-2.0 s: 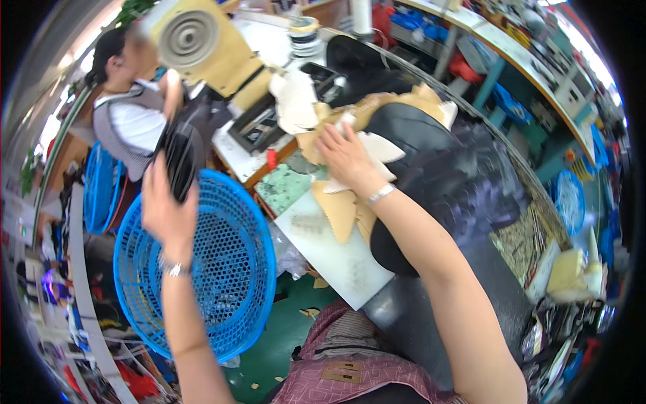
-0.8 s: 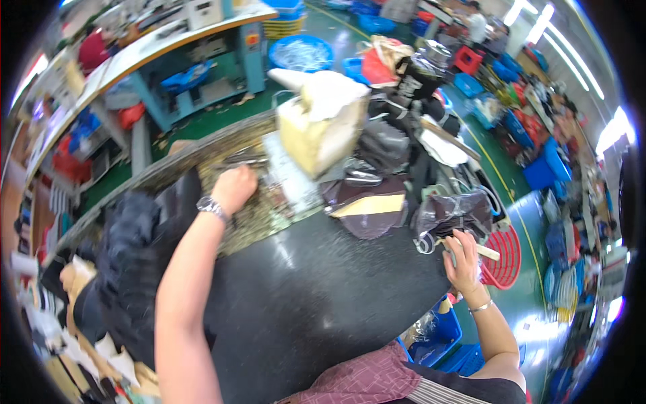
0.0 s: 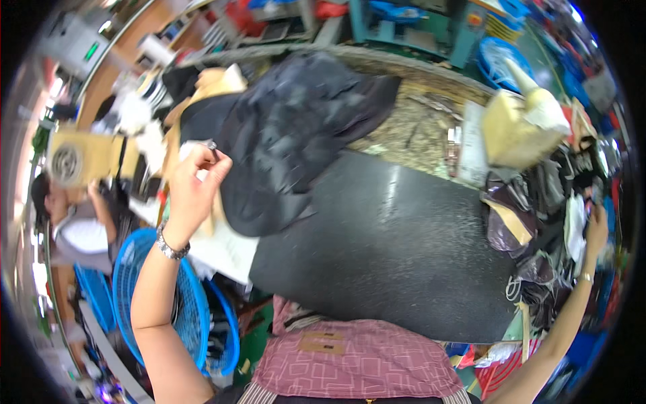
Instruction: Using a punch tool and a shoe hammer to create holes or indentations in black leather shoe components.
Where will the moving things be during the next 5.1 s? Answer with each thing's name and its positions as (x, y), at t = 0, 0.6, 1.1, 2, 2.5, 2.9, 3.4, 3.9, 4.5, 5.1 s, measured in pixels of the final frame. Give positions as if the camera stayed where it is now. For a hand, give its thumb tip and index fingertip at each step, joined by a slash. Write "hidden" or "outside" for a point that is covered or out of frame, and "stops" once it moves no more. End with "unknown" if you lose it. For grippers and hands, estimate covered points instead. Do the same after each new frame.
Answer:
shoe hammer with wooden handle: (525, 323) (479, 211) (291, 154) (277, 210) (325, 240) (328, 240) (329, 243) (350, 274) (388, 247) (277, 149)
thin metal punch: (207, 146) hidden hidden (201, 219) (227, 237) (228, 234) (225, 226) (241, 242) (216, 184) (207, 221)
black leather shoe upper: (264, 197) (263, 194) (246, 258) (234, 263) (234, 263) (234, 263) (234, 263) (234, 263) (292, 255) (263, 218)
black leather shoe upper: hidden hidden (220, 181) (220, 181) (220, 181) (220, 181) (220, 181) (220, 181) (227, 185) (230, 204)
stack of white serrated toe pieces: (188, 174) (188, 174) (188, 174) (176, 189) (176, 205) stops
left hand: (226, 163)/(217, 166) (245, 243)/(242, 241) (248, 311)/(248, 306) (197, 220)/(193, 213) (232, 237)/(235, 235) (233, 234)/(233, 233) (233, 231)/(236, 230) (241, 243)/(239, 241) (218, 194)/(211, 194) (223, 209)/(217, 209)
right hand: (594, 208)/(596, 203) (455, 234)/(461, 226) (298, 169)/(305, 164) (258, 219)/(259, 209) (300, 249)/(286, 239) (301, 248)/(289, 239) (293, 255)/(291, 245) (278, 273)/(282, 264) (374, 249)/(367, 240) (288, 165)/(289, 147)

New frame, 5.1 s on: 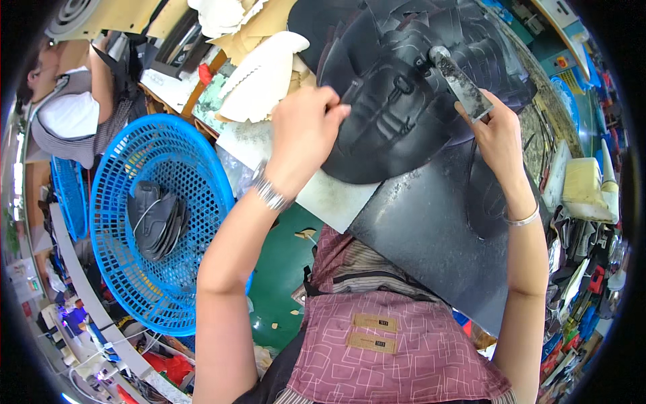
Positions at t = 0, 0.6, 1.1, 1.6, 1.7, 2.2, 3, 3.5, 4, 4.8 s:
shoe hammer with wooden handle: (462, 87) (409, 193) (416, 186) (411, 201) (414, 198) (371, 224) (436, 197) (407, 183) (431, 209) (449, 240)
thin metal punch: (312, 121) (281, 176) (322, 162) (326, 156) (333, 159) (313, 119) (275, 222) (303, 154) (329, 162) (341, 172)
black leather shoe upper: (389, 116) (344, 206) (344, 206) (344, 206) (344, 206) (334, 213) (508, 165) stops
black leather shoe upper: hidden (387, 100) (387, 100) (387, 100) (387, 100) (387, 100) (327, 195) (321, 203) stops
left hand: (342, 113)/(331, 110) (298, 195)/(297, 189) (334, 169)/(330, 166) (338, 164)/(336, 162) (342, 167)/(341, 165) (332, 132)/(323, 127) (291, 229)/(294, 233) (316, 156)/(313, 154) (323, 161)/(315, 158) (335, 178)/(331, 169)
right hand: (462, 110)/(467, 92) (420, 213)/(419, 193) (420, 211)/(427, 195) (423, 220)/(420, 204) (426, 218)/(424, 202) (395, 222)/(398, 206) (436, 216)/(445, 191) (414, 202)/(419, 186) (407, 224)/(411, 202) (418, 257)/(425, 230)

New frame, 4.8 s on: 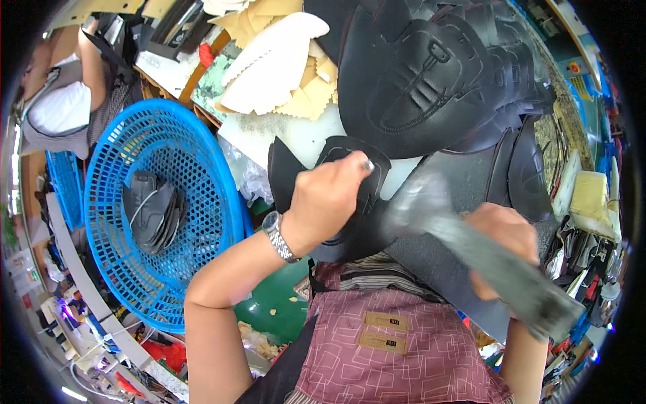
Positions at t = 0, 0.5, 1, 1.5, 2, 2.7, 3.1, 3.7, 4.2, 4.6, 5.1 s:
shoe hammer with wooden handle: (485, 258) (388, 211) (547, 199) (439, 166) (478, 214) (461, 236) (379, 191) (557, 196) (438, 184) (471, 187) (445, 184)
thin metal punch: (368, 166) (381, 77) (324, 205) (305, 169) (347, 154) (374, 107) (388, 81) (299, 226) (327, 151) (344, 142) (351, 138)
black leather shoe upper: (355, 212) (350, 200) (528, 171) (528, 171) (528, 171) (528, 171) (528, 171) hidden hidden hidden hidden
black leather shoe upper: (416, 86) (434, 84) (378, 181) (365, 217) (365, 217) (365, 217) (353, 207) (533, 166) stops
black leather shoe upper: hidden hidden (445, 83) (445, 83) (445, 83) (445, 83) (446, 95) (364, 195) (366, 200) stops
left hand: (361, 171)/(358, 162) (378, 78)/(368, 75) (329, 194)/(324, 199) (330, 177)/(325, 168) (352, 156)/(349, 151) (365, 170)/(367, 159) (394, 90)/(380, 88) (313, 229)/(313, 229) (344, 154)/(343, 149) (354, 148)/(350, 144) (360, 142)/(356, 141)
right hand: (451, 272)/(462, 244) (416, 219)/(421, 210) (545, 215)/(554, 205) (439, 196)/(446, 177) (445, 212)/(446, 191) (442, 241)/(449, 221) (409, 201)/(410, 185) (549, 207)/(560, 193) (434, 210)/(449, 197) (453, 210)/(460, 197) (443, 208)/(448, 189)

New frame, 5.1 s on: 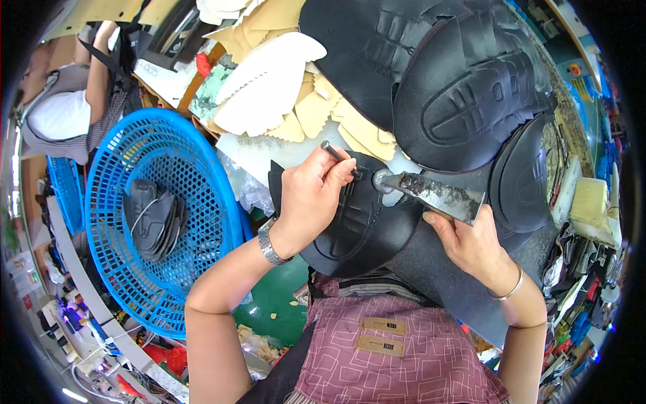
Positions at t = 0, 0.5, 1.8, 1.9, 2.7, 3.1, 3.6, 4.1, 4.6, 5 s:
shoe hammer with wooden handle: (434, 197) (381, 222) (435, 205) (436, 205) (441, 204) (420, 220) (530, 219) (493, 211) (424, 223) (435, 208)
thin metal punch: (337, 156) (362, 108) (334, 174) (332, 172) (354, 171) (341, 151) (317, 173) (292, 195) (308, 170) (317, 174)
black leather shoe upper: (355, 217) (343, 235) (514, 184) (514, 184) (514, 184) (514, 184) hidden hidden hidden hidden
black leather shoe upper: (461, 104) (461, 104) (461, 104) (461, 104) (461, 104) (461, 104) (472, 171) (511, 176) stops
black leather shoe upper: (358, 53) (358, 53) (358, 53) (358, 53) (358, 53) (358, 53) (362, 67) (353, 198) (349, 234) (349, 234)
left hand: (346, 160)/(343, 158) (380, 130)/(369, 125) (347, 178)/(345, 176) (346, 175)/(343, 173) (364, 175)/(361, 174) (360, 159)/(354, 160) (374, 27)/(368, 15) (303, 193)/(302, 191) (324, 181)/(322, 177) (330, 177)/(326, 173)
right hand: (432, 221)/(437, 202) (402, 227)/(410, 205) (442, 225)/(442, 210) (438, 225)/(443, 211) (449, 228)/(451, 212) (433, 232)/(441, 215) (518, 227)/(527, 220) (474, 230)/(482, 205) (429, 244)/(426, 229) (434, 234)/(437, 217)

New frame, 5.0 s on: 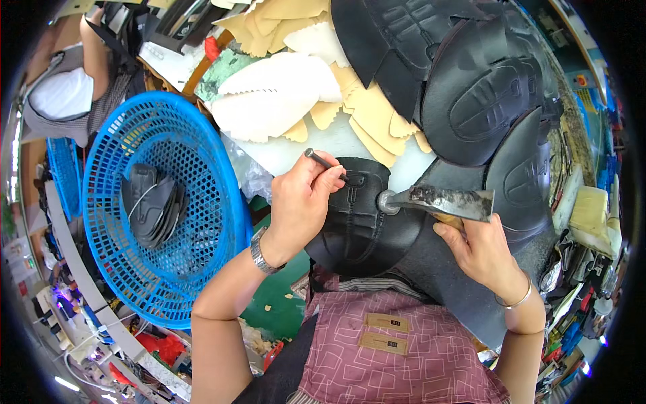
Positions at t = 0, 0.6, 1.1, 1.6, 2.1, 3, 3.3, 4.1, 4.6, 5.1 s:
shoe hammer with wooden handle: (442, 204) (429, 210) (457, 243) (486, 275) (384, 224) (494, 150) (483, 145) (473, 179) (432, 202) (462, 247)
thin metal punch: (324, 164) (337, 164) (333, 167) (361, 187) (261, 93) (310, 21) (301, 78) (285, 240) (329, 153) (341, 154)
black leather shoe upper: (358, 219) (358, 219) (358, 219) (358, 219) (340, 215) (531, 162) stops
black leather shoe upper: (392, 35) (392, 35) (392, 35) (392, 35) (392, 35) (392, 35) (399, 19) (353, 212) (360, 223) (360, 223)
stack of white serrated toe pieces: (273, 96) (273, 96) (273, 96) (273, 96) (295, 89) (293, 65) (288, 63) stops
left hand: (337, 167)/(333, 163) (350, 168)/(346, 164) (348, 174)/(347, 171) (359, 187)/(357, 179) (279, 102)/(267, 99) (292, 24)/(287, 20) outside (303, 243)/(304, 243) (344, 158)/(344, 157) (363, 175)/(358, 167)
right hand: (439, 230)/(443, 213) (445, 231)/(437, 211) (438, 248)/(447, 228) (449, 264)/(459, 249) (412, 231)/(416, 218) (494, 181)/(503, 155) (488, 171)/(493, 151) (462, 208)/(465, 189) (430, 228)/(435, 213) (443, 245)/(444, 229)

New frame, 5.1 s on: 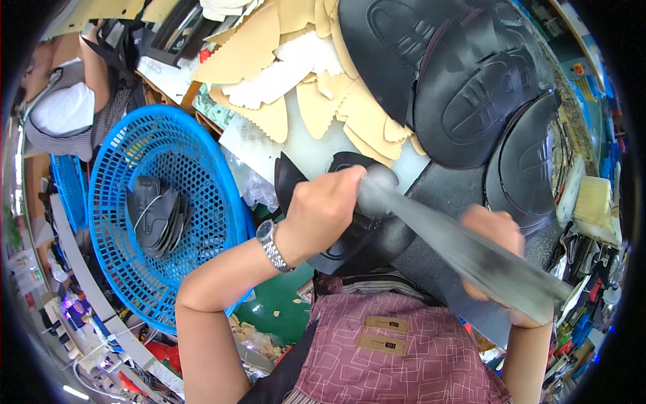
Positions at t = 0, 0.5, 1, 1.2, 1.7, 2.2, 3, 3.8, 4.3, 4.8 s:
shoe hammer with wooden handle: (464, 247) (454, 207) (388, 231) (433, 262) (556, 205) (434, 202) (457, 211) (518, 262) (452, 247) (462, 258)
thin metal punch: (341, 159) (352, 159) (371, 95) (452, 59) (490, 85) (293, 192) (357, 179) (360, 175) hidden hidden
black leather shoe upper: (358, 230) (358, 230) (347, 225) (392, 221) (536, 170) stops
black leather shoe upper: (472, 101) (472, 101) (472, 101) (472, 101) (486, 129) (365, 219) (372, 226) (372, 226) (372, 226) (412, 205)
left hand: (364, 179)/(358, 171) (366, 168)/(359, 165) (392, 111)/(381, 114) (453, 81)/(438, 74) (476, 109)/(463, 100) (309, 186)/(302, 184) (359, 183)/(355, 176) (372, 183)/(366, 180) (374, 184)/(368, 178) (396, 31)/(393, 23)
right hand: (445, 245)/(446, 230) (451, 241)/(453, 227) (410, 243)/(417, 219) (460, 255)/(464, 248) (556, 216)/(565, 201) (444, 226)/(445, 211) (440, 241)/(444, 220) (492, 282)/(495, 278) (448, 263)/(458, 242) (481, 249)/(486, 243)

